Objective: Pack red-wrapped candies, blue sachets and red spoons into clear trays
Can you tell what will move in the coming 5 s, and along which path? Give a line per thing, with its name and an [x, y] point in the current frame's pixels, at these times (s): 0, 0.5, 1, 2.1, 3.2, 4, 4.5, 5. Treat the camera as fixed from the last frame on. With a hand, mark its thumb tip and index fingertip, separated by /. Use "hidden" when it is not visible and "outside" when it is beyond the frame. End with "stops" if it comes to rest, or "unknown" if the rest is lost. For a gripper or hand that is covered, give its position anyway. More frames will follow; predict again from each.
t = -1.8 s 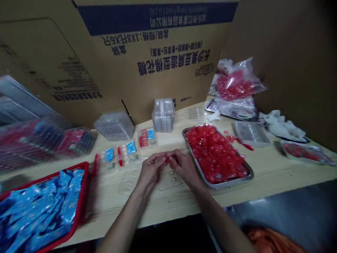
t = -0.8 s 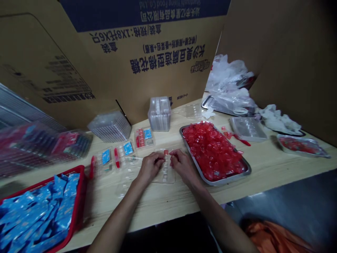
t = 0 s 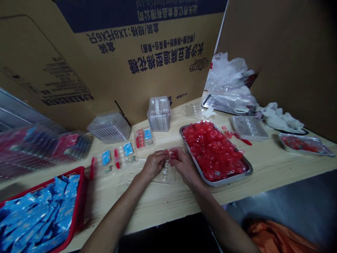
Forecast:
clear plastic blister tray: [165, 171] [167, 170] [167, 167] [167, 167] [167, 167] [168, 169] [167, 161] [161, 161]
red-wrapped candy: [173, 154] [172, 152] [166, 154] [169, 159] [166, 158] [166, 157] [161, 152] [161, 152]
left hand: [166, 159]/[172, 161] [168, 156]/[171, 151] [170, 158]/[166, 156] [166, 162]/[170, 162] [164, 159]/[167, 154] [169, 164]/[173, 163] [164, 159]/[169, 159] [170, 157]/[170, 159]
right hand: [172, 160]/[170, 152] [171, 158]/[170, 148] [168, 160]/[166, 153] [172, 157]/[174, 157] [170, 159]/[167, 160] [176, 160]/[170, 152] [174, 153]/[171, 148] [170, 156]/[171, 156]

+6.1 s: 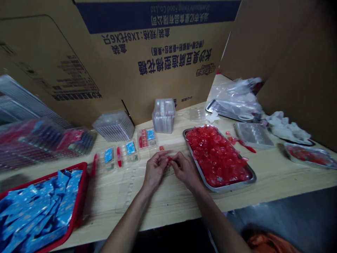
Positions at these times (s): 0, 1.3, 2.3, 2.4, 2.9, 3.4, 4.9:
red-wrapped candy: [169, 161] [169, 161] [168, 162] [167, 160] [164, 161] hidden [162, 162]
red-wrapped candy: hidden hidden hidden hidden hidden [175, 159] [162, 168]
left hand: [170, 158]/[169, 154] [170, 161]/[174, 156] [166, 163]/[171, 163] [166, 164]/[171, 166] [165, 170]/[170, 169] [176, 158]/[176, 156] [157, 167]/[161, 163]
right hand: [171, 161]/[171, 161] [175, 161]/[172, 162] [174, 167]/[168, 163] [174, 167]/[168, 163] [207, 156]/[203, 149] [178, 165]/[175, 161] [176, 169]/[171, 163]

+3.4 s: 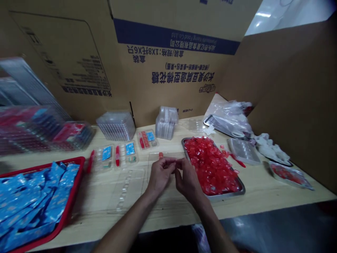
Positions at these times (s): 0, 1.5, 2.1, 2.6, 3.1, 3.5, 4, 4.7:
clear plastic blister tray: [163, 169] [163, 169] [163, 169] [167, 186] [142, 181] [121, 155] [121, 154] [124, 155]
red-wrapped candy: [161, 155] [161, 155] [161, 155] [161, 155] [142, 175] [118, 145] [120, 146] [118, 149]
red-wrapped candy: [163, 158] [163, 158] [163, 158] [163, 158] [147, 177] [122, 150] [123, 151] hidden
red-wrapped candy: hidden [162, 165] [162, 165] [162, 165] [148, 181] [122, 155] [123, 156] hidden
red-wrapped candy: [175, 164] [160, 171] [163, 169] [166, 193] [149, 184] [123, 160] [124, 161] hidden
left hand: [178, 162]/[177, 160] [156, 169]/[161, 166] [161, 179]/[170, 179] [179, 241]/[173, 200] [132, 174]/[136, 164] [109, 153]/[109, 147] [120, 167]/[120, 156] [115, 156]/[114, 152]
right hand: [178, 169]/[175, 165] [174, 173]/[170, 167] [171, 179]/[166, 174] [180, 179]/[177, 173] [160, 179]/[151, 167] [123, 149]/[122, 148] unknown

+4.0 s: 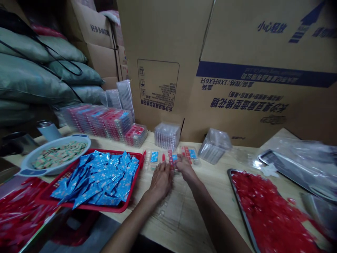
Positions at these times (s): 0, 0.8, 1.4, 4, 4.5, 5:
left hand: [169, 172]/[170, 161] [165, 160]/[163, 156] [172, 166]/[175, 164] [245, 195]/[246, 187] [237, 198]/[243, 197] [243, 191]/[238, 188]

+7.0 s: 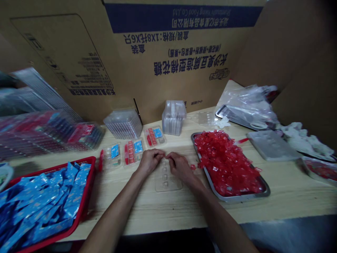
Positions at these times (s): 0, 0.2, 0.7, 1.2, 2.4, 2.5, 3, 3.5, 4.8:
red-wrapped candy: [157, 155] [156, 157] [161, 156] [166, 155] [166, 158] [166, 158] [166, 159] [167, 161] [163, 162]
left hand: [163, 156]/[165, 155] [164, 158]/[165, 158] [163, 159]/[168, 155] [168, 156]/[167, 152] [167, 159]/[168, 155] [166, 159]/[168, 155] [165, 160]/[168, 155] [166, 163]/[170, 157] [165, 162]/[169, 162]
right hand: [170, 160]/[165, 159] [171, 160]/[166, 159] [171, 161]/[166, 151] [169, 159]/[167, 157] [168, 161]/[167, 159] [169, 160]/[167, 158] [169, 161]/[167, 161] [170, 164]/[166, 162] [196, 161]/[189, 158]

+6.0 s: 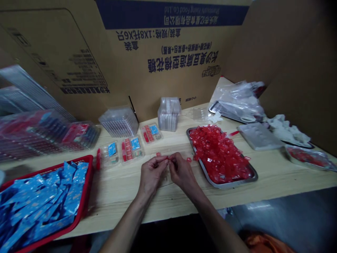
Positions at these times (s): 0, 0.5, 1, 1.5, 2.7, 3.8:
red-wrapped candy: [168, 160] [164, 162] [165, 164] [162, 165] hidden [162, 160]
red-wrapped candy: [189, 160] [189, 160] [189, 160] [189, 160] [163, 162] [163, 165]
left hand: [169, 161]/[168, 158] [167, 164]/[165, 159] [164, 168]/[167, 161] [161, 165]/[160, 161] [164, 161]/[163, 158] [152, 169]/[152, 167]
right hand: [170, 163]/[169, 161] [168, 164]/[167, 163] [169, 167]/[166, 164] [168, 164]/[163, 162] [170, 166]/[165, 156] [197, 159]/[190, 152]

